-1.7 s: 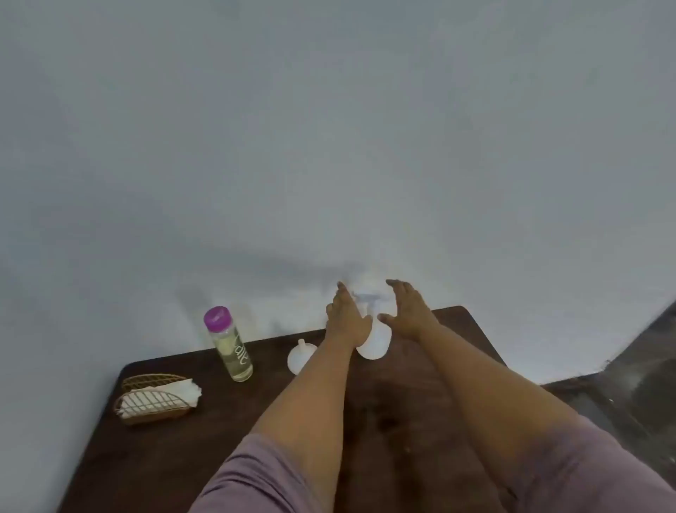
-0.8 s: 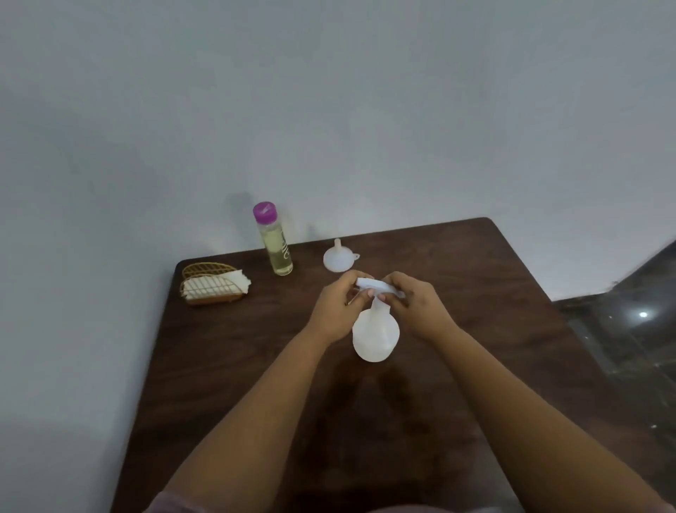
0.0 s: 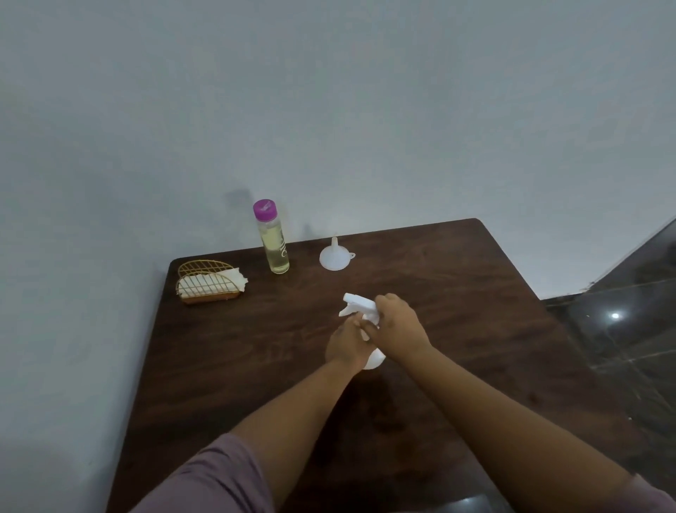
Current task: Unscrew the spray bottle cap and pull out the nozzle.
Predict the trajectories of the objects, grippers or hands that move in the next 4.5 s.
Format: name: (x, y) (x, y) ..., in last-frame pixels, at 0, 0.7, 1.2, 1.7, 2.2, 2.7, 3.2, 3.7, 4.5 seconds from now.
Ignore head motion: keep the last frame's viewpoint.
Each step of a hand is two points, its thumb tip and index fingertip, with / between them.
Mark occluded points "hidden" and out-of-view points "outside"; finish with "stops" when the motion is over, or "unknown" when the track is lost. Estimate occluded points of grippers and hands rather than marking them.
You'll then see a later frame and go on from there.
white trigger spray nozzle with tube: (361, 307) (362, 306) (361, 317) (362, 321) (369, 332) (363, 333) (363, 308) (362, 306) (370, 302)
left hand: (374, 328)/(366, 323) (383, 333)/(366, 322) (389, 335)/(359, 318) (383, 338)/(367, 319) (386, 339)/(370, 320) (375, 339)/(371, 320) (383, 337)/(371, 323) (380, 339)/(367, 320) (370, 338)/(369, 321)
right hand: (361, 318)/(376, 319) (365, 319)/(368, 312) (369, 318)/(358, 308) (368, 314)/(372, 303) (372, 308)/(352, 305) (346, 310)/(364, 290) (363, 316)/(372, 305) (342, 310)/(362, 277) (349, 335)/(372, 310)

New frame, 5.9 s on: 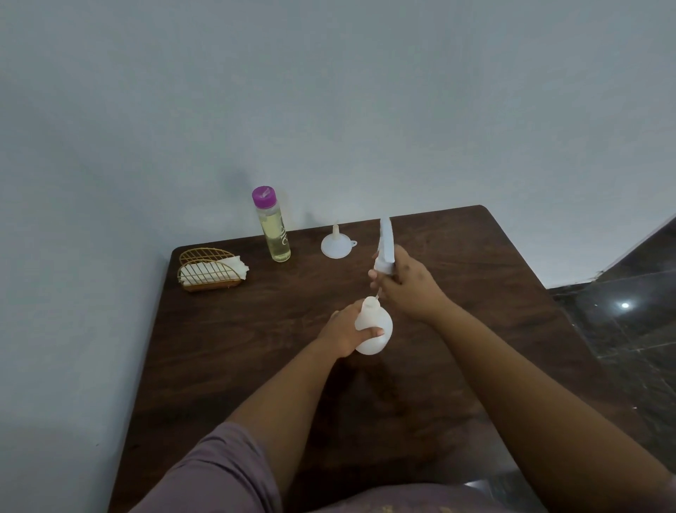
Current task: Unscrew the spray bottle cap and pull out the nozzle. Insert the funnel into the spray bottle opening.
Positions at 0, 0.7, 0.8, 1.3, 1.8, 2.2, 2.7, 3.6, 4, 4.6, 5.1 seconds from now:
white trigger spray nozzle with tube: (386, 250) (408, 232) (426, 233) (495, 242) (494, 255) (505, 251) (515, 338) (481, 367) (477, 365) (472, 363) hidden
left hand: (385, 327)/(366, 302) (383, 329)/(363, 304) (381, 328)/(360, 301) (378, 329)/(356, 304) (381, 315)/(367, 294) (384, 307)/(368, 286) (394, 267)/(399, 270) (427, 290)/(412, 259) (421, 284)/(419, 248) (347, 255)/(341, 249) (312, 237)/(308, 245)
right hand: (370, 270)/(376, 256) (408, 250)/(403, 246) (422, 247)/(416, 245) (466, 253)/(470, 242) (459, 261)/(471, 246) (473, 258)/(481, 245) (487, 322)/(481, 338) (464, 353)/(481, 348) (446, 338)/(457, 326) (383, 273)/(390, 261) (360, 234)/(367, 226)

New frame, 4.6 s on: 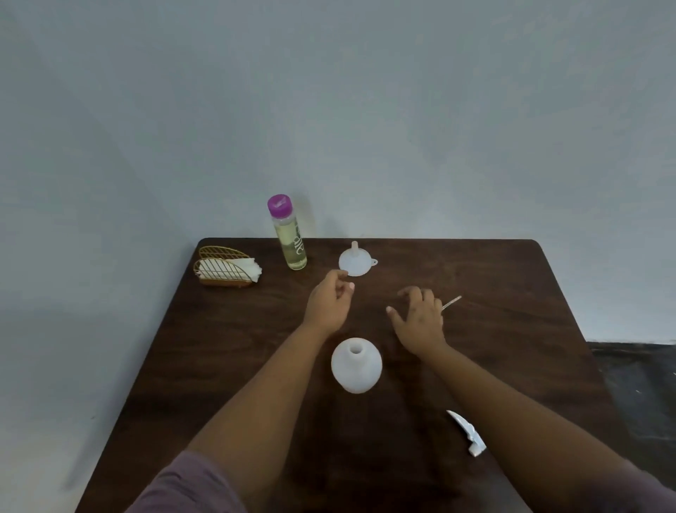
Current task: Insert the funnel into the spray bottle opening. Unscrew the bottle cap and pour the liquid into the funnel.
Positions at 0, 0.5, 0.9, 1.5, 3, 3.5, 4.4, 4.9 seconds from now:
white plastic funnel: (356, 260) (356, 260) (354, 261) (357, 267) (352, 323) (351, 342) (355, 344) (350, 347)
left hand: (351, 282)/(348, 273) (328, 251)/(324, 257) (337, 237)/(341, 251) (342, 268)/(337, 260) (328, 324)/(334, 314) (328, 342)/(335, 327) (330, 335)/(323, 318) (276, 288)/(268, 276)
right hand: (390, 307)/(401, 294) (380, 255)/(390, 247) (377, 260)/(377, 256) (381, 266)/(375, 266) (381, 312)/(383, 301) (378, 327)/(369, 328) (380, 326)/(385, 320) (350, 281)/(370, 260)

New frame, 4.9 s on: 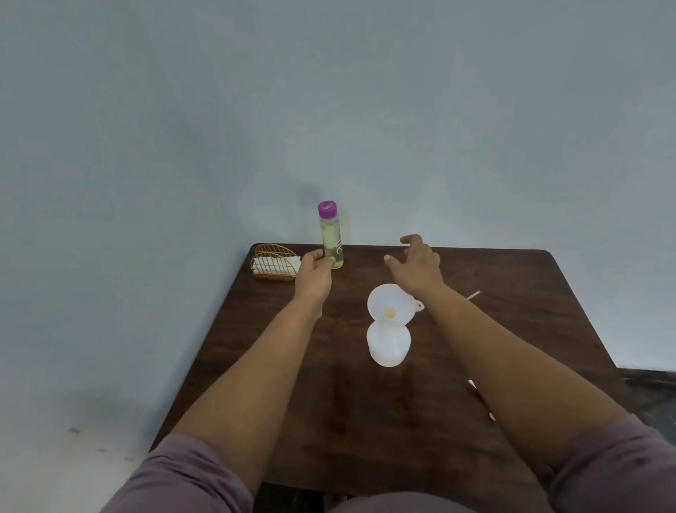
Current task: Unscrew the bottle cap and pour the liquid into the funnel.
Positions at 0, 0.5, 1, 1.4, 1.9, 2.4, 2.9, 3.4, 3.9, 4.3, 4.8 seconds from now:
clear bottle of yellow liquid: (332, 241) (332, 241) (334, 247) (326, 283) (324, 356) (329, 365) stops
purple bottle cap: (327, 209) (327, 209) (325, 214) (319, 245) (311, 317) (309, 317) (307, 317) stops
left hand: (330, 259)/(323, 252) (315, 227)/(301, 211) (334, 233)/(327, 222) (328, 267)/(322, 252) (321, 346)/(313, 322) (323, 340)/(324, 325) (328, 339)/(328, 324) (329, 350)/(333, 331) (328, 353)/(334, 328) (333, 352)/(336, 328) (334, 352)/(337, 327)
right hand: (388, 254)/(404, 241) (321, 218)/(335, 189) (322, 219)/(325, 208) (310, 255)/(316, 238) (302, 333)/(304, 303) (296, 312)/(314, 312) (309, 328)/(305, 314) (299, 316)/(320, 307) (305, 314)/(321, 311) (289, 306)/(315, 302) (306, 316)/(319, 314)

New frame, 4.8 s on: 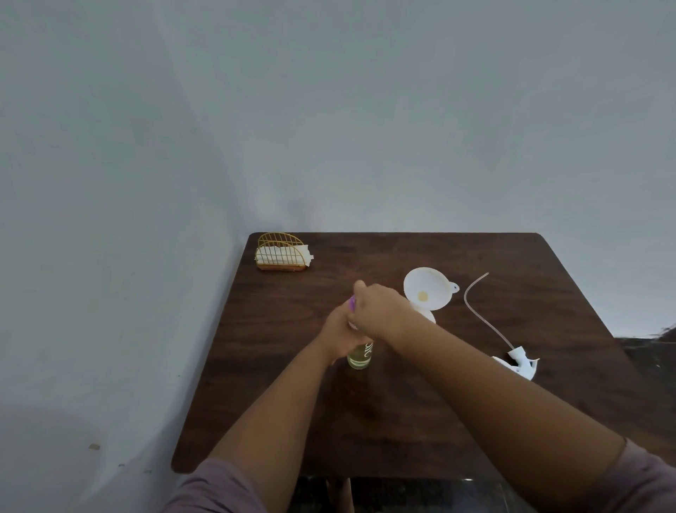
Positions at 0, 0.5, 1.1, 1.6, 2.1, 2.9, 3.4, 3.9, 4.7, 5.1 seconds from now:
clear bottle of yellow liquid: (360, 350) (360, 347) (361, 350) (361, 348) (362, 336) (358, 331) (357, 331) (364, 335) (376, 349) (445, 363)
purple bottle cap: (353, 304) (356, 311) (354, 305) (355, 306) (379, 298) (502, 384) (504, 402) stops
left hand: (371, 339)/(370, 314) (378, 337)/(377, 309) (368, 339)/(368, 309) (371, 340)/(371, 316) (377, 340)/(372, 313) (383, 348)/(344, 326) (375, 356)/(338, 331) (360, 341)/(331, 318) (368, 306)/(361, 323) (425, 287)/(402, 282)
right hand: (351, 304)/(362, 301) (369, 325)/(344, 301) (341, 315)/(351, 289) (346, 319)/(351, 292) (366, 317)/(368, 279) (481, 397)/(497, 372) (483, 410)/(509, 382) (373, 362)/(386, 329) (358, 344)/(367, 324) (429, 351)/(443, 336)

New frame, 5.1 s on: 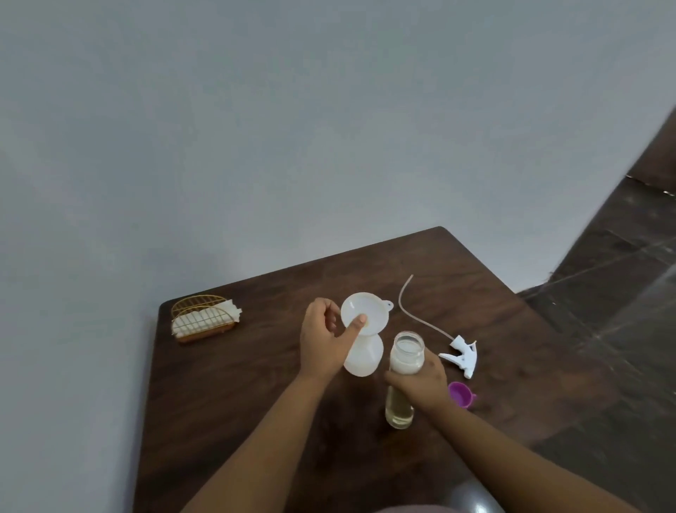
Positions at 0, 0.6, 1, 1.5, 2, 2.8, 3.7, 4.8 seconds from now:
clear bottle of yellow liquid: (402, 384) (418, 303) (406, 279) (398, 276) stops
left hand: (363, 315)/(340, 317) (382, 333)/(349, 293) (382, 328)/(349, 289) stops
right hand: (384, 377)/(393, 357) (408, 321)/(408, 297) (384, 296)/(388, 273) (374, 296)/(374, 274) stops

